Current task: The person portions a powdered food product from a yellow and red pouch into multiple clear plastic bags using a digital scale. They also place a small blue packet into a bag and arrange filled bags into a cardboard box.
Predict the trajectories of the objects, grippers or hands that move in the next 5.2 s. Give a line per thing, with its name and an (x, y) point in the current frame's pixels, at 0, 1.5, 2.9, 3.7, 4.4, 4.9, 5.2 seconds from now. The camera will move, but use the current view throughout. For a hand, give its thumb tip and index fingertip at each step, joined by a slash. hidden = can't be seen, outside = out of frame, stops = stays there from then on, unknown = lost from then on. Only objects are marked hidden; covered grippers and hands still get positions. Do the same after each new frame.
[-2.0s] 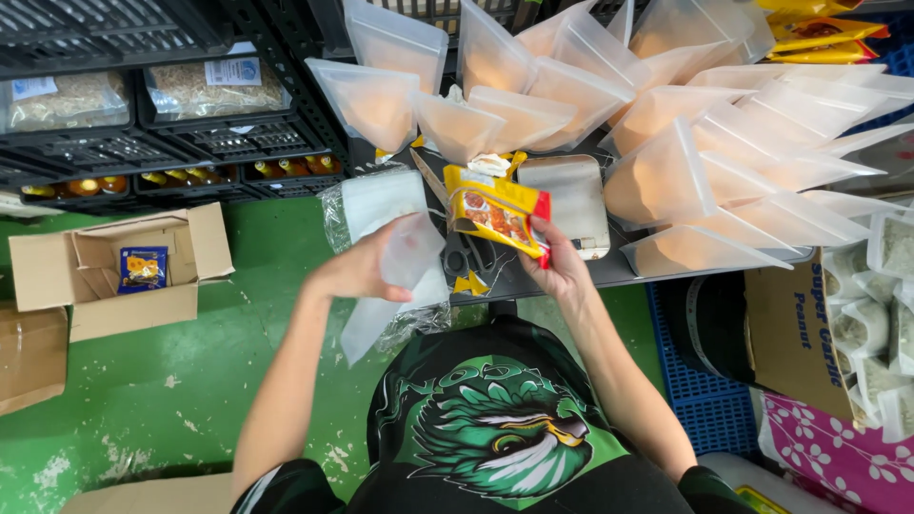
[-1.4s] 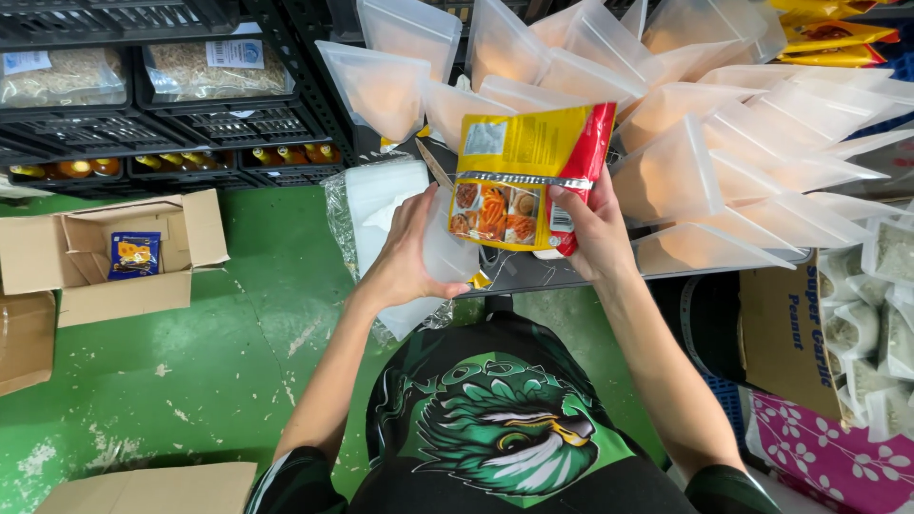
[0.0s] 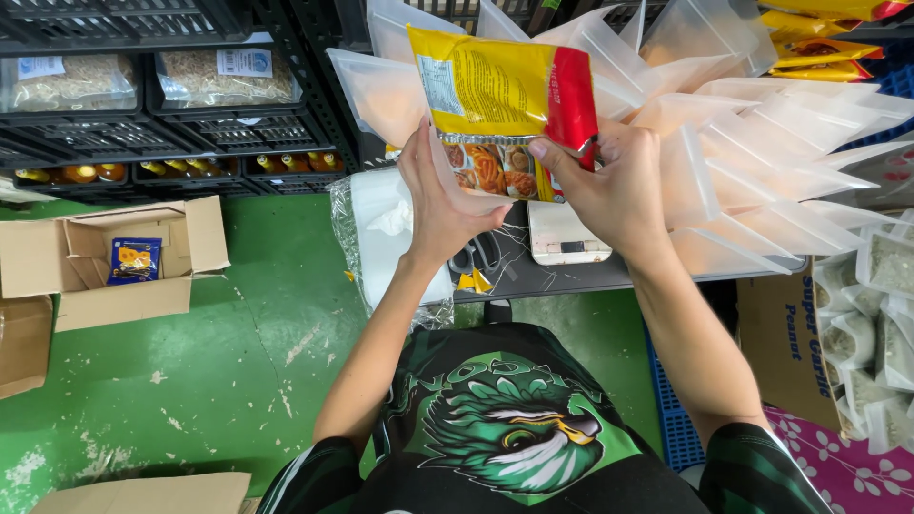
yellow and red pouch: (503, 117) (541, 105) (553, 121) (578, 124) (534, 158) (490, 183) (470, 203)
clear zip bag with a little powder: (460, 178) (494, 175) (486, 168) (486, 169) (442, 206) (390, 234) (373, 248)
left hand: (515, 208)/(423, 120) (543, 205)/(464, 126) (532, 202)/(455, 127) (523, 198)/(464, 124) (487, 242)/(397, 156) (440, 266)/(333, 183) (427, 281)/(319, 199)
right hand: (536, 142)/(557, 157) (563, 144)/(612, 147) (558, 178)/(582, 161) (575, 182)/(582, 156) (597, 183)/(559, 188) (546, 203)/(509, 213) (485, 244)/(494, 260)

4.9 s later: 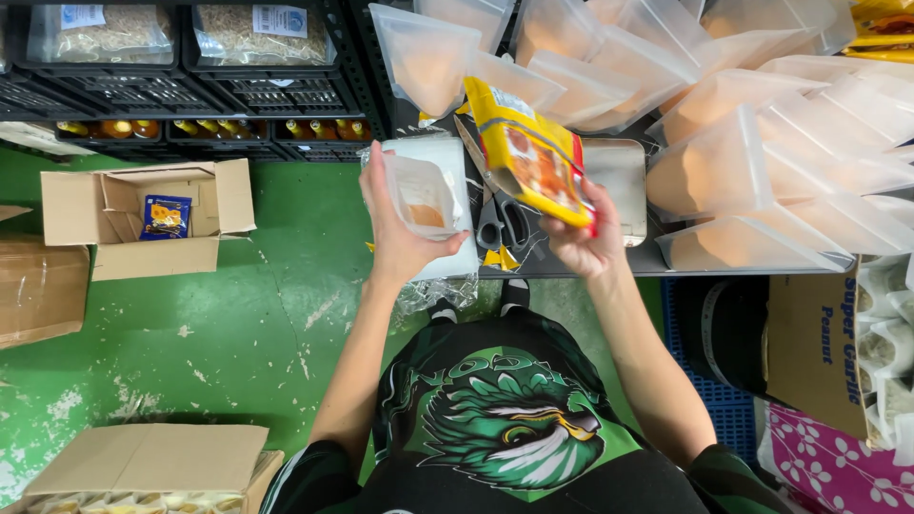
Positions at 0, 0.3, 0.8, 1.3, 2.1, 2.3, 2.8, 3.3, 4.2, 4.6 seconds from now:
yellow and red pouch: (528, 154) (504, 176) stops
clear zip bag with a little powder: (424, 200) (406, 213) (458, 196) (527, 219) outside outside outside outside outside outside
left hand: (472, 236)/(371, 143) (458, 252)/(356, 160) (500, 237)/(410, 135) (494, 181)/(494, 184) (899, 323)/(891, 326) outside outside outside outside outside
right hand: (586, 179)/(545, 187) (518, 219)/(523, 237) (493, 221)/(491, 213) (572, 207)/(575, 214) (913, 319)/(912, 324) outside outside outside outside outside

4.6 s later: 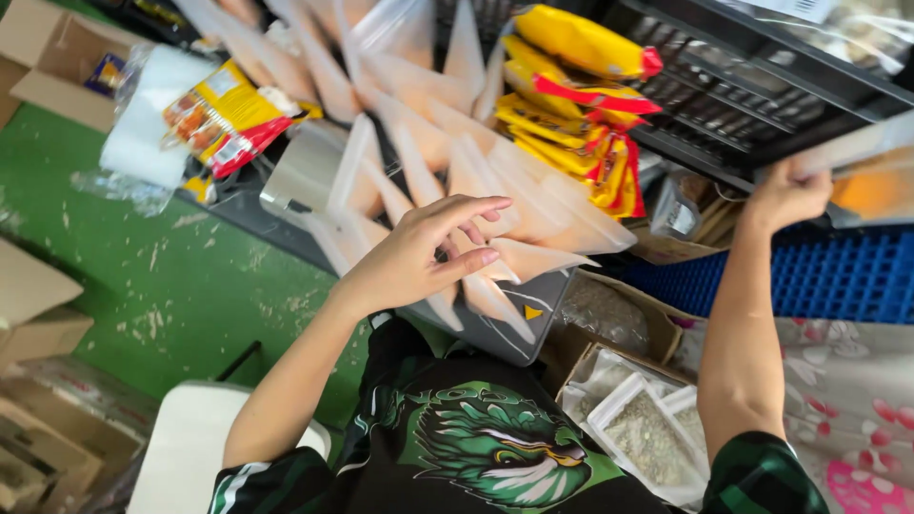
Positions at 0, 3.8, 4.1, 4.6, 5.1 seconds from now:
left hand: (492, 257)/(509, 205) (234, 147)/(255, 138) (244, 159)/(249, 159) (234, 163)/(238, 162) (273, 200)/(296, 175)

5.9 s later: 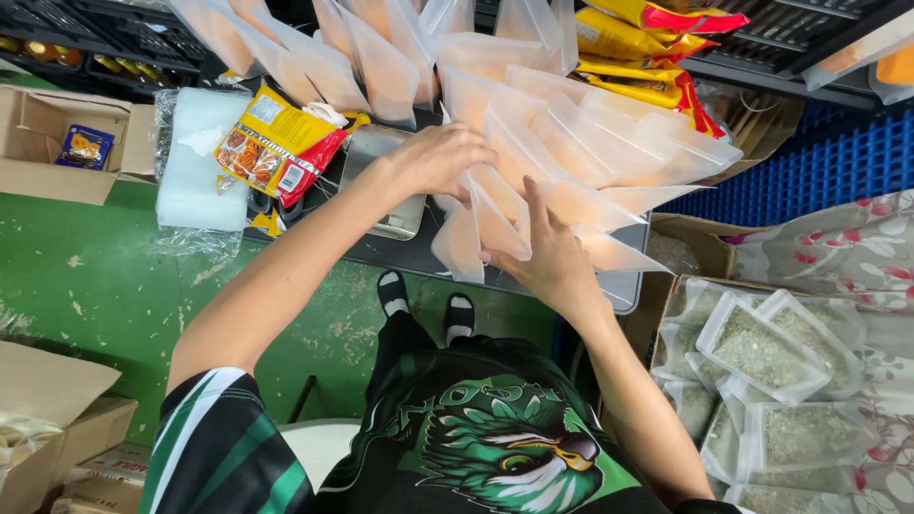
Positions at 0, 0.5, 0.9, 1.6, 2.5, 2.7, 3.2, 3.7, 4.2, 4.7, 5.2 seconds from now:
bunch of powder-filled clear bags: (483, 226) (475, 232) (480, 240) (265, 332) outside outside outside outside outside outside outside
left hand: (470, 207)/(492, 169) (472, 194)/(484, 172) (486, 189)/(478, 180) (245, 280)/(235, 298) outside outside outside outside outside outside outside
right hand: (480, 255)/(523, 175) (514, 238)/(527, 206) (525, 236)/(532, 226) (332, 282)/(328, 281) outside outside outside outside outside outside outside

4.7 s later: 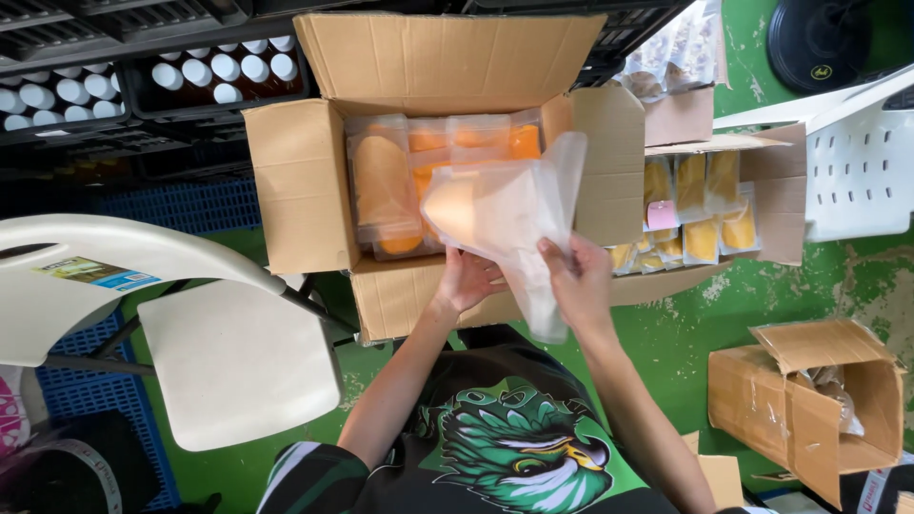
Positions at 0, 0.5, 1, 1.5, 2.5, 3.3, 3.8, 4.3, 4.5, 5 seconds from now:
small blue packet: (649, 462) (649, 462) (649, 462) (649, 462) (649, 462) (649, 462) (649, 462) (636, 442) (630, 450) outside
bunch of powder-filled clear bags: (503, 214) (443, 164) (439, 181) (440, 163) (433, 152) (567, 275) hidden hidden hidden hidden
left hand: (451, 228)/(494, 234) (405, 92)/(418, 90) (409, 190)/(390, 165) (406, 149)/(410, 150) (411, 211)/(412, 202) (626, 487)/(627, 479) (647, 486)/(644, 480) (645, 448)/(638, 427) (638, 451)/(635, 435) outside
right hand: (540, 246)/(542, 255) (459, 233)/(464, 231) (493, 198)/(509, 190) (503, 161)/(503, 162) (414, 189)/(412, 186) outside outside (610, 502)/(606, 497) (616, 508)/(616, 505) outside

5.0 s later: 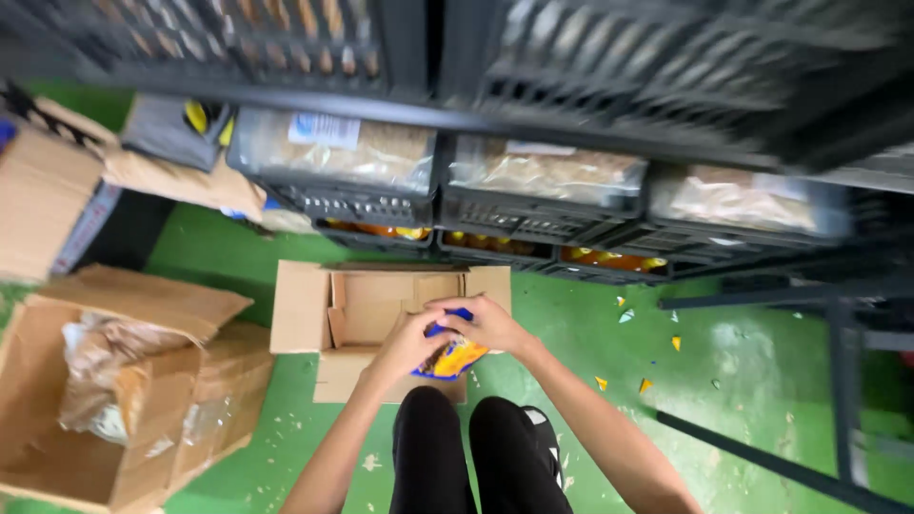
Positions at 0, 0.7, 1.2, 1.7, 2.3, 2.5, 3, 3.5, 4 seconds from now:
small blue packet: (450, 347) outside outside outside outside outside outside outside outside
left hand: (455, 335)/(448, 326) outside outside outside outside outside outside outside outside
right hand: (441, 320)/(427, 308) outside outside outside outside outside outside outside outside

